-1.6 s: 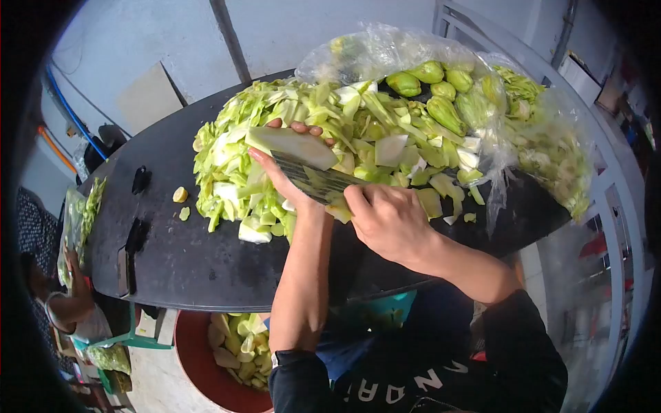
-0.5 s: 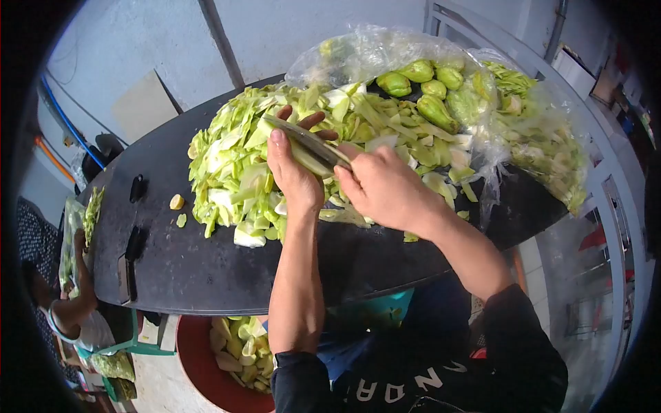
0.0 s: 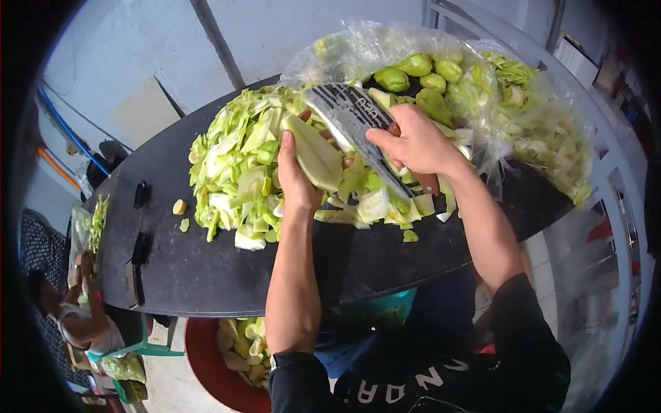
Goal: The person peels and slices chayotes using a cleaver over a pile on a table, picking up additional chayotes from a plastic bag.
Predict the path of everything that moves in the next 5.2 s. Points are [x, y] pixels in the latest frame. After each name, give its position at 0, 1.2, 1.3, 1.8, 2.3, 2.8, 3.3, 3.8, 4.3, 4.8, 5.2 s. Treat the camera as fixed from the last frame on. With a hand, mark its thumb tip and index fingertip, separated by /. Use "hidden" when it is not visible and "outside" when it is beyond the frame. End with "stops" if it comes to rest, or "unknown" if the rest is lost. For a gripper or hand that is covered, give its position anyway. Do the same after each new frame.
steel cleaver with striped blade: [353, 126] [465, 96] [470, 90] [505, 84] [458, 102] [344, 159] [370, 90] [339, 165] [369, 122] [334, 166] [367, 116]
large green chayote: [434, 105] [434, 105] [434, 105] [444, 113] [416, 105] [340, 121] [270, 124] [302, 144] [317, 169] [316, 145] [318, 150]
left hand: [284, 132]/[311, 118] [241, 198]/[220, 177] [366, 155]/[359, 125] [434, 115]/[450, 102] [429, 122]/[420, 91] [350, 158]/[324, 126] [247, 133]/[237, 112] [279, 160]/[311, 141] [312, 186]/[327, 149] [338, 167]/[297, 132] [337, 163]/[297, 127]
right hand: [369, 137]/[382, 144] [480, 127]/[479, 85] [483, 126]/[482, 81] [508, 105]/[516, 83] [488, 131]/[488, 111] [398, 167]/[383, 147] [400, 115]/[399, 103] [389, 168]/[368, 154] [396, 139]/[389, 132] [377, 172]/[366, 162] [398, 134]/[396, 123]

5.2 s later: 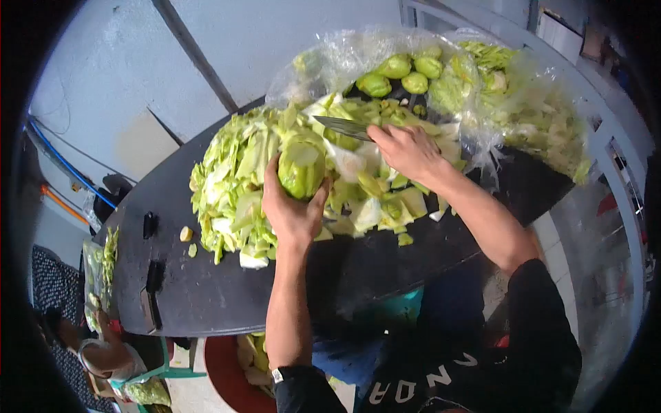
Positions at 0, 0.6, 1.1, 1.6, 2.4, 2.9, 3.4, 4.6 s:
steel cleaver with striped blade: [346, 128] [329, 161] [309, 216] [311, 200] [318, 189] [324, 181] [320, 198] [325, 191]
large green chayote: [302, 168] [282, 169] [288, 184] [286, 182] [292, 175] [302, 187] [298, 177] [301, 177]
left hand: [321, 178]/[278, 150] [252, 152]/[282, 135] [262, 180]/[293, 156] [260, 182]/[290, 161] [261, 177]/[290, 152] stops
right hand: [379, 141]/[375, 131] [373, 164]/[357, 152] [343, 209]/[325, 209] [343, 195]/[330, 189] [360, 188]/[344, 178] [360, 187]/[347, 180] [357, 192]/[344, 188] [362, 182]/[351, 176]

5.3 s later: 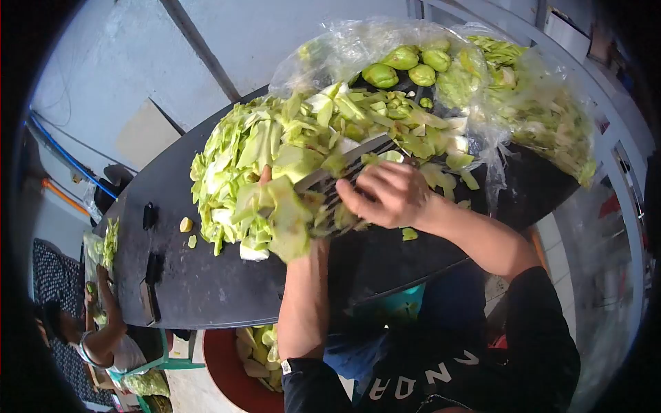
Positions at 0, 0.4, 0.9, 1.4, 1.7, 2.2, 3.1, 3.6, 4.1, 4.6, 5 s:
steel cleaver with striped blade: [322, 196] [335, 155] [334, 153] [340, 135] [316, 197] [314, 179] [314, 198] [321, 185] [333, 138] [315, 194] [324, 167]
left hand: [263, 184]/[271, 162] [260, 172]/[279, 145] [259, 170]/[285, 141] [263, 168]/[282, 140] [259, 178]/[282, 156] [259, 177]/[280, 148] [266, 180]/[288, 155] [263, 178]/[280, 149] [270, 174]/[292, 147] [263, 171]/[289, 150] [261, 166]/[280, 145]
right hand: [360, 191]/[340, 185] [362, 166]/[357, 160] [369, 159]/[366, 154] [382, 152]/[375, 142] [350, 196]/[338, 187] [360, 180]/[344, 168] [353, 194]/[335, 186] [363, 183]/[355, 176] [374, 154]/[365, 139] [353, 195]/[341, 183] [363, 173]/[355, 163]

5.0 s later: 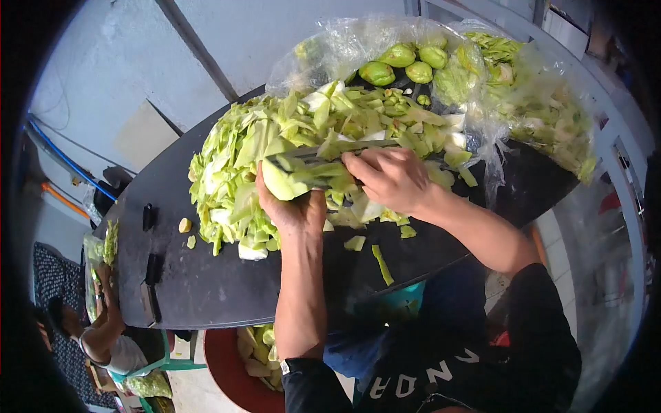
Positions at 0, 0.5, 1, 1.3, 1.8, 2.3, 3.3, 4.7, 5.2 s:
steel cleaver with striped blade: [320, 165] [322, 140] [315, 188] [322, 153] [320, 169] [319, 164] [314, 171] [312, 192] [318, 152]
right hand: [360, 171]/[351, 161] [363, 156]/[356, 145] [357, 187]/[340, 174] [362, 165]/[354, 153] [373, 169]/[359, 156] [363, 167]/[354, 155] [357, 173]/[348, 165] [352, 189]/[332, 179] [362, 159]/[359, 152]

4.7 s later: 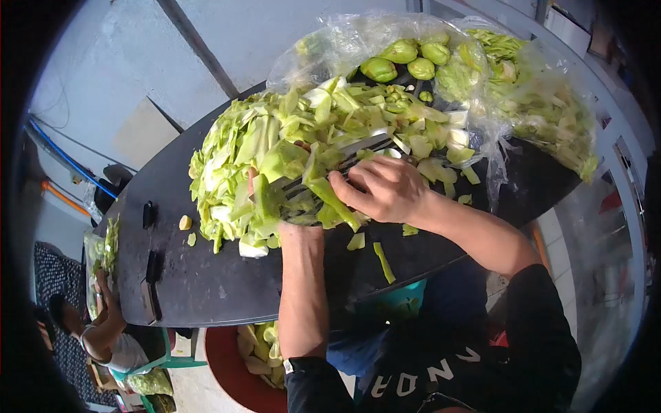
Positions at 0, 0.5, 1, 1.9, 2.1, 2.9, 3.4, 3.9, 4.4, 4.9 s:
steel cleaver with striped blade: [313, 189] [320, 148] [319, 151] [310, 175] [319, 165] [323, 140] [314, 175] [324, 143] [330, 127] [315, 186]
large green chayote: [283, 165] [285, 170] [292, 172] [285, 167] [283, 170] [299, 171] [289, 159] [292, 171] [290, 168] [285, 164]
left hand: [253, 173]/[281, 144] [248, 168]/[270, 141] [255, 167]/[280, 138] [253, 167]/[274, 142] [250, 169]/[270, 141] [266, 167]/[285, 139] [261, 167]/[282, 146] stops
right hand: [354, 186]/[334, 176] [364, 156]/[361, 148] [373, 162]/[358, 148] [357, 174]/[346, 163] [369, 166]/[359, 156] [369, 152]/[359, 140] [362, 174]/[351, 166] [369, 152]/[363, 144] [380, 147]/[369, 130] [359, 181]/[344, 169]

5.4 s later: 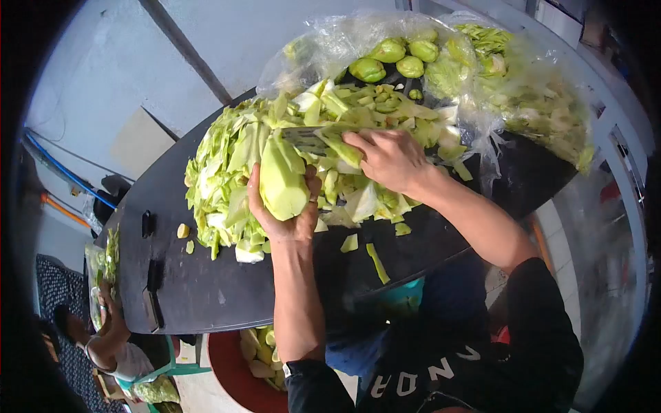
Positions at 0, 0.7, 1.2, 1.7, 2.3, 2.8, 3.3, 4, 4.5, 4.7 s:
steel cleaver with striped blade: [315, 141] [309, 197] [309, 177] [319, 129] [303, 195] [305, 177] [315, 145] [310, 174] [337, 110] [336, 115]
large green chayote: [283, 179] [277, 175] [267, 169] [282, 179] [277, 171] [282, 170] [293, 178] [291, 168] stops
left hand: [249, 169]/[274, 151] [257, 171]/[280, 152] [247, 183]/[265, 152] [252, 173]/[281, 146] [245, 178]/[273, 151] [251, 175]/[280, 153] [260, 166]/[293, 149] [316, 184]/[285, 155] [260, 154]/[282, 148] [257, 157]/[284, 147]
right hand: [360, 153]/[352, 142] [349, 191]/[329, 186] [350, 180]/[337, 164] [366, 151]/[351, 131] [344, 186]/[324, 181] [354, 172]/[334, 158] [357, 152]/[351, 144] [361, 166]/[349, 148] [368, 130]/[369, 109] [372, 135]/[376, 125]

